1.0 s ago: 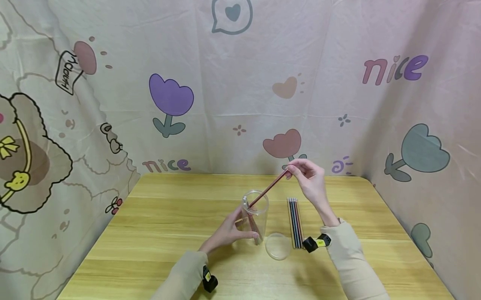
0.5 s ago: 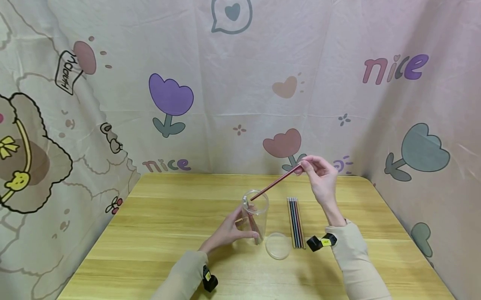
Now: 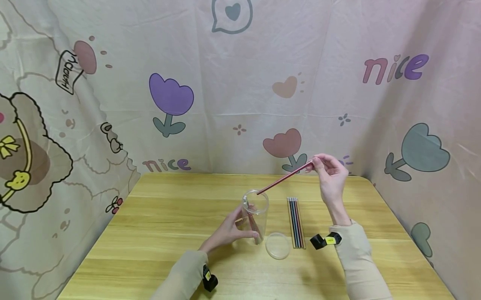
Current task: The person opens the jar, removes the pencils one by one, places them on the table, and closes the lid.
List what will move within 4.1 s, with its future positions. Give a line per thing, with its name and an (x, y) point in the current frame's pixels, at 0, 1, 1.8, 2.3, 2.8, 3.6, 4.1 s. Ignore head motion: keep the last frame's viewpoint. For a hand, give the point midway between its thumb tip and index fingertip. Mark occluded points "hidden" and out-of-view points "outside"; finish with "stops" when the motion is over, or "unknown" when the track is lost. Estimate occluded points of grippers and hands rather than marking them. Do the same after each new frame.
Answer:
pink-red pencil: (286, 177) (308, 191) (312, 208) (310, 211) (309, 213) (306, 218) (305, 221)
right hand: (309, 158) (318, 161) (307, 176) (304, 181) (302, 183) (298, 190) (297, 195)

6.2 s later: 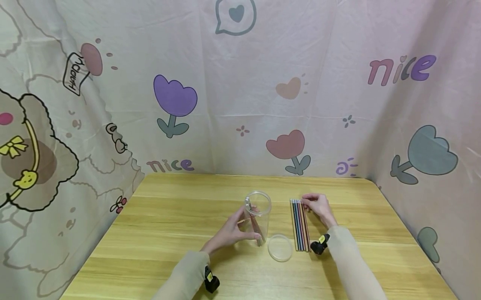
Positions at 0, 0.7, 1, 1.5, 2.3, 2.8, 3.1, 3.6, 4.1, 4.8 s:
teal pencil: hidden hidden hidden hidden hidden hidden (255, 221) (256, 220) (257, 213) (259, 206)
right hand: (296, 200) (283, 185) (272, 185) (253, 193) (244, 202) (242, 203) (242, 202) (243, 202) (249, 191) (261, 182)

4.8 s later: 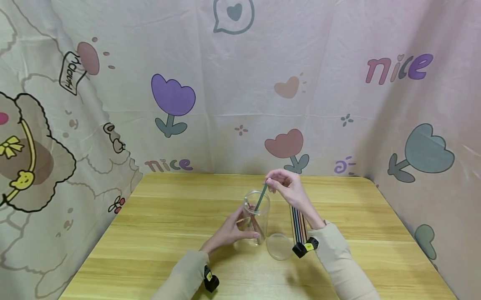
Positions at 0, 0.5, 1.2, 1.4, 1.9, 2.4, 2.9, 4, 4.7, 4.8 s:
teal pencil: (258, 205) (263, 195) (275, 183) (284, 180) (299, 177) (308, 188) (313, 198) (313, 217) (312, 220) (312, 220)
right hand: (260, 182) (273, 173) (296, 165) (304, 163) (322, 158) (325, 165) (319, 171) (307, 188) (303, 194) (303, 194)

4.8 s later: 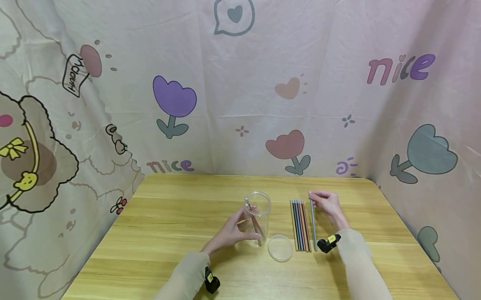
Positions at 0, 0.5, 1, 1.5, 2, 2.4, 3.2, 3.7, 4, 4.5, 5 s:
right hand: (304, 195) (303, 199) (300, 201) (299, 202) (299, 202) (299, 202) (299, 202) (300, 201) (302, 195) (297, 187) (286, 181)

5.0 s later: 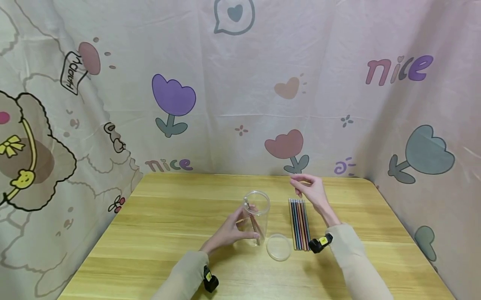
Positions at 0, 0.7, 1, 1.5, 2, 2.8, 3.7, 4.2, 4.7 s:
dark red pencil: hidden hidden hidden (253, 220) (253, 220) (252, 220) (250, 213) (253, 203) (259, 196)
right hand: (285, 181) (264, 184) (253, 189) (243, 199) (240, 201) (240, 202) (244, 192) (253, 183) (266, 173)

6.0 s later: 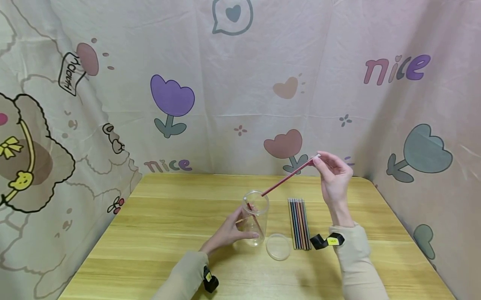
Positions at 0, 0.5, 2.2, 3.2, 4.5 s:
dark red pencil: (290, 176) (302, 175) (314, 211) hidden (310, 220)
right hand: (311, 157) (325, 157) (316, 182) unknown

